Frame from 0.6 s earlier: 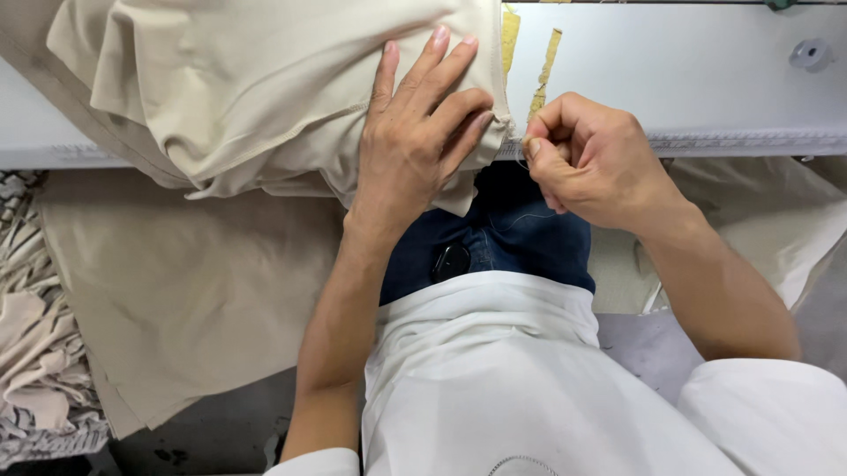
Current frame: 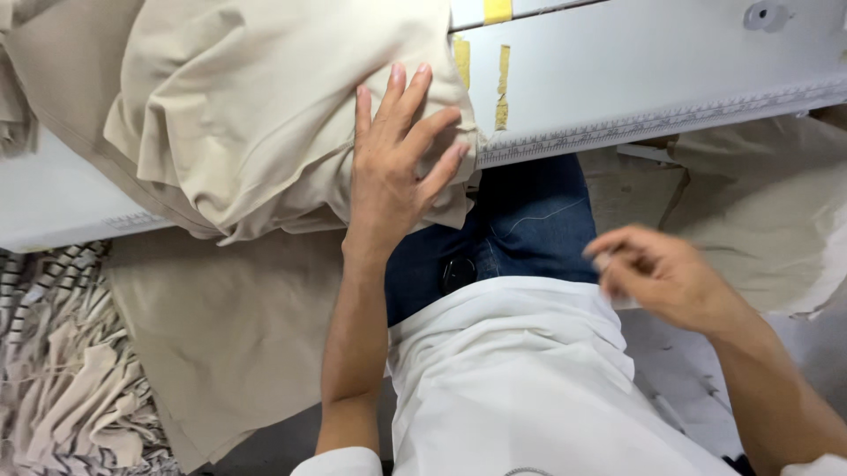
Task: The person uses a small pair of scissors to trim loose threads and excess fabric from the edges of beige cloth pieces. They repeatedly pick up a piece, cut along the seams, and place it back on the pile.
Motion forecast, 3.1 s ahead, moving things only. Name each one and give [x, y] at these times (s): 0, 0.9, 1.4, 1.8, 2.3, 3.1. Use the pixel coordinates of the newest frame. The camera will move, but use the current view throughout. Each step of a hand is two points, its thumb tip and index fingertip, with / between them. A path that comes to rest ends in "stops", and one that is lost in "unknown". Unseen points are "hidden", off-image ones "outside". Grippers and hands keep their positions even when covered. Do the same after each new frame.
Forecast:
beige cloth garment piece: [294, 116] [291, 66] [279, 87] [284, 93] [289, 92] [156, 162]
left hand: [463, 152]/[457, 127] outside outside outside outside outside
right hand: [605, 281]/[595, 277] [452, 83]/[458, 19] [444, 48]/outside [455, 42]/outside [456, 32]/outside [289, 39]/outside

